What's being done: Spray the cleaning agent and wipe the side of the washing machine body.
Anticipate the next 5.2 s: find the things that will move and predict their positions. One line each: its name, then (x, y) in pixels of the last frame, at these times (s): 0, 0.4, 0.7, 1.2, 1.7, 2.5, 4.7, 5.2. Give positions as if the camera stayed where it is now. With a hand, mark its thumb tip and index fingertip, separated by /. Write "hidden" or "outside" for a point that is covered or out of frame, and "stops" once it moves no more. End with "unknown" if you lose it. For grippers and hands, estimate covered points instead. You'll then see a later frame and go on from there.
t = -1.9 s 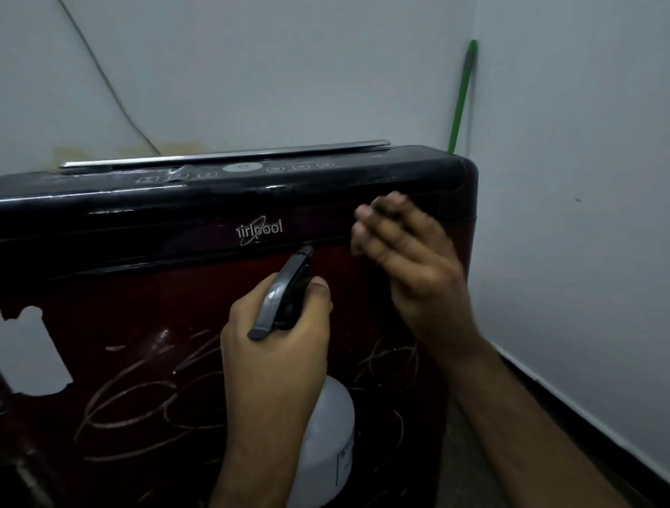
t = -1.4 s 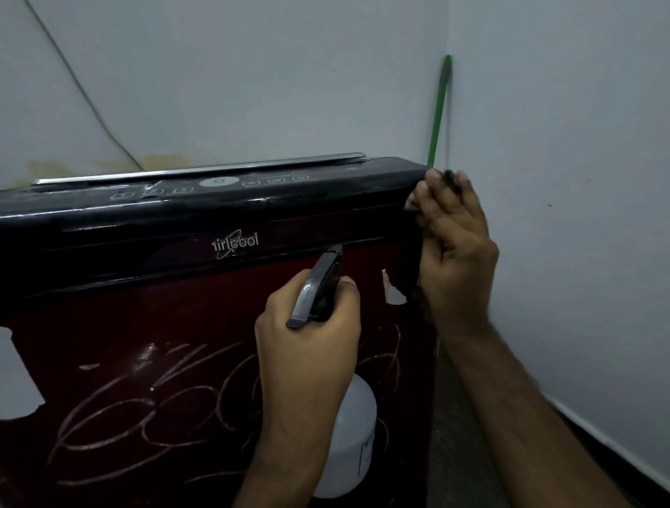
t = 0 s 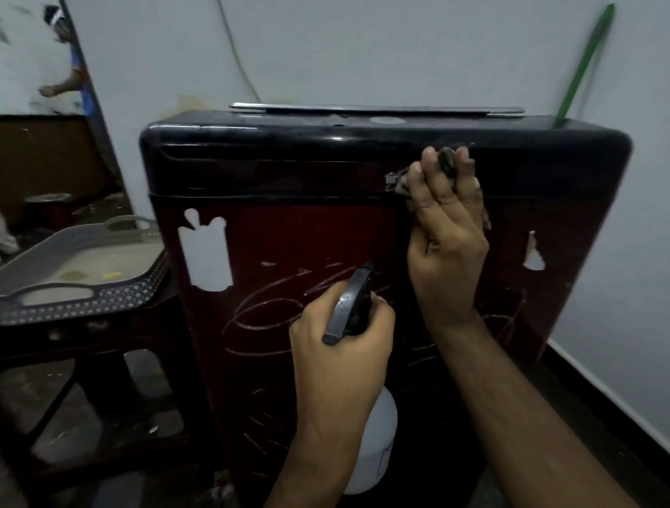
translucent spray bottle with dark trigger: (380, 417) (303, 417) (277, 432) (233, 459) (234, 475) (236, 495) hidden outside
striped cleaning cloth: (445, 173) (336, 172) (319, 172) (289, 173) (285, 178) (271, 289) hidden (251, 326)
left hand: (374, 301)/(366, 334) (296, 303)/(284, 337) unknown
right hand: (430, 207)/(421, 168) (327, 201)/(303, 166) unknown

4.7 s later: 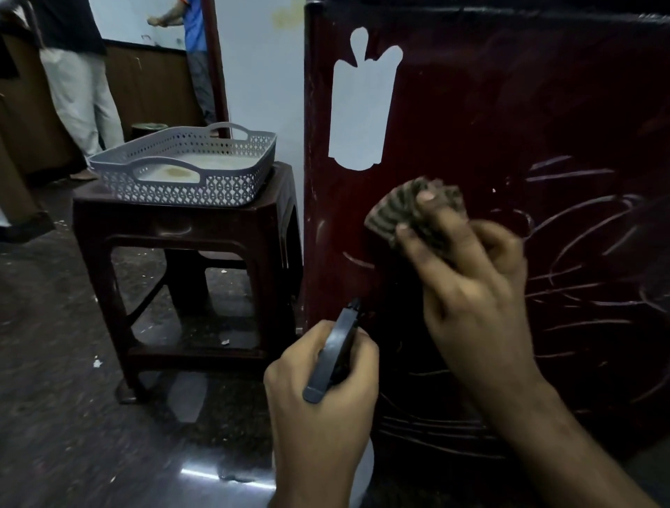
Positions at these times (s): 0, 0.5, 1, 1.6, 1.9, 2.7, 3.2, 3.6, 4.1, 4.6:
translucent spray bottle with dark trigger: hidden (348, 450) (333, 463) (340, 473) (337, 481) (339, 496) outside (327, 502) (314, 495) (320, 494)
striped cleaning cloth: hidden (395, 224) (385, 235) (367, 275) (387, 251) (387, 247) (384, 271) (375, 295) (370, 320) (352, 335)

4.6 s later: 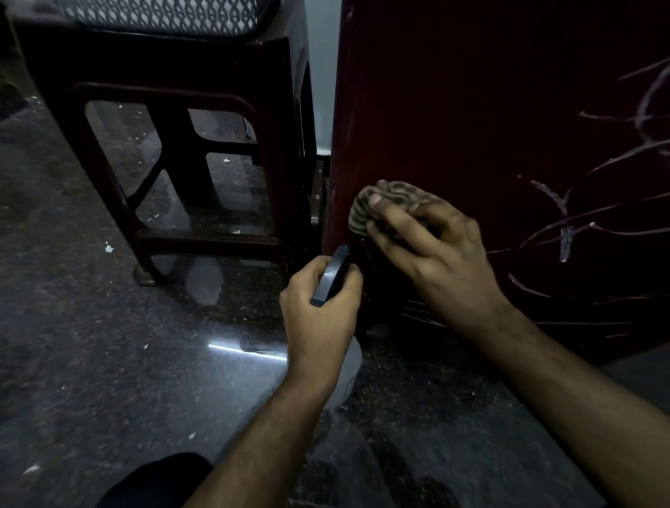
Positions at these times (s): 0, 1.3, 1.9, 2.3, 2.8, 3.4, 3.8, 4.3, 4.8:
translucent spray bottle with dark trigger: (351, 361) (343, 355) (353, 401) (360, 403) (361, 416) (364, 410) (377, 409) (372, 420) (377, 413)
striped cleaning cloth: (389, 207) (411, 212) (437, 184) (444, 235) (429, 245) (407, 261) (403, 227) (392, 248) (371, 261)
left hand: (351, 263)/(348, 292) (343, 265)/(338, 294) (363, 309)/(351, 338) (368, 315)/(367, 327) (369, 334)/(368, 337) (378, 328)/(370, 337) (390, 332)/(384, 332) (378, 347)/(377, 343) (376, 353)/(369, 343)
right hand: (394, 247)/(378, 215) (426, 247)/(403, 218) (451, 229)/(430, 193) (449, 264)/(424, 239) (440, 271)/(409, 249) (419, 287)/(389, 264) (413, 265)/(387, 236) (402, 284)/(376, 254) (387, 293)/(361, 267)

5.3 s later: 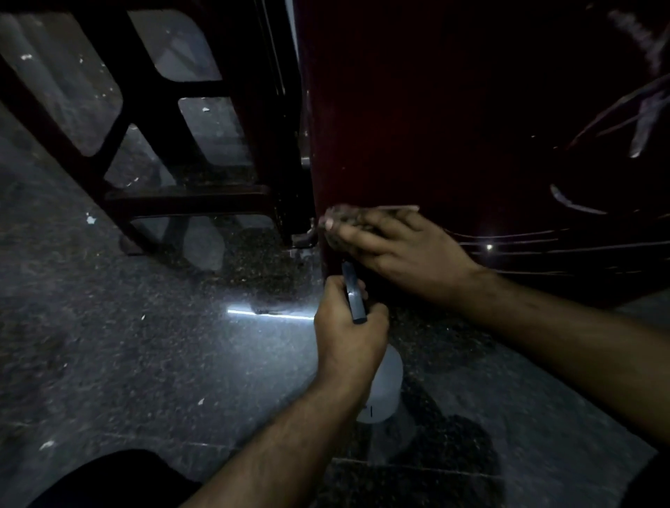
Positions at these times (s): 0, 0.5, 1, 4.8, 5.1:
translucent spray bottle with dark trigger: (386, 372) (369, 397) (376, 390) (238, 361) (358, 282)
striped cleaning cloth: (354, 223) (383, 181) (392, 173) (311, 175) outside
left hand: (375, 303)/(366, 295) (402, 320)/(375, 307) (413, 317)/(384, 290) (261, 190)/(242, 209) (396, 29)/(392, 70)
right hand: (381, 255)/(345, 230) (410, 216)/(377, 189) (418, 204)/(386, 190) (342, 216)/(318, 191) (418, 9)/outside

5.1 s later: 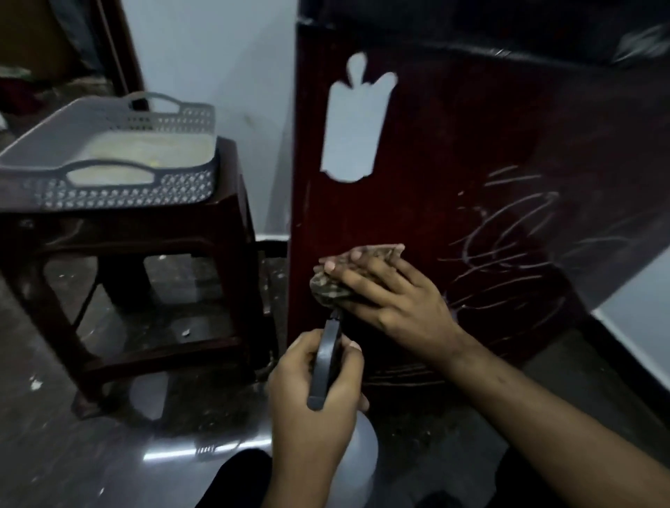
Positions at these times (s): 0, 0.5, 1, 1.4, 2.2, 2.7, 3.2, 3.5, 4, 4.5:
translucent spray bottle with dark trigger: (359, 445) (537, 324) (612, 305) (640, 344) outside (629, 362) (593, 365) (582, 365) (572, 370) (588, 371)
striped cleaning cloth: (351, 272) (491, 84) outside outside outside outside outside (612, 137) (597, 145) (628, 164)
left hand: (354, 341)/(357, 363) (536, 202)/(544, 210) (630, 186)/(611, 220) (652, 233)/(637, 266) outside (617, 259)/(619, 292) (565, 260)/(575, 288) (565, 251)/(568, 285) (551, 265)/(563, 290) (578, 268)/(576, 292)
right hand: (354, 301)/(335, 286) (478, 124)/(466, 91) outside outside outside outside outside (582, 165)/(642, 111) (583, 174)/(620, 119) (609, 190)/(649, 140)

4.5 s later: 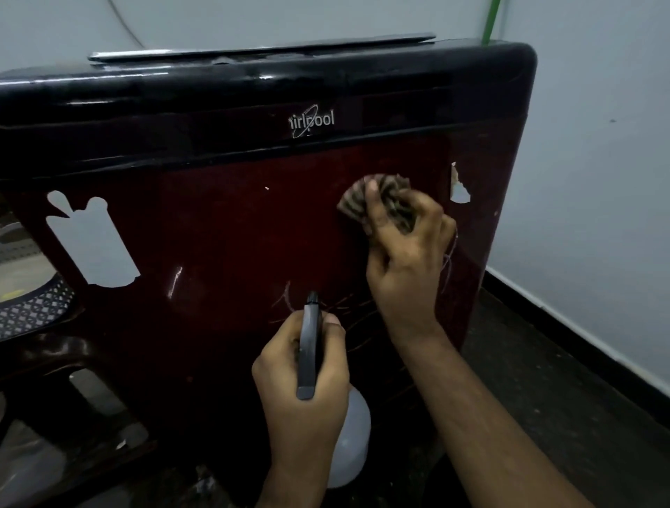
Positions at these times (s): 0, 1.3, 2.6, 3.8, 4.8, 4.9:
translucent spray bottle with dark trigger: (354, 421) (432, 413) (471, 347) outside outside outside
striped cleaning cloth: (377, 203) (469, 232) (450, 177) (356, 240) (334, 309) (363, 283)
left hand: (333, 316)/(344, 339) (413, 314)/(419, 338) (452, 226)/(459, 257) (321, 368)/(327, 395) (303, 382)/(306, 412) (320, 391)/(318, 423)
right hand: (379, 226)/(377, 183) (465, 252)/(476, 214) (437, 208)/(446, 157) (370, 257)/(356, 220) (335, 326)/(318, 302) (378, 297)/(357, 268)

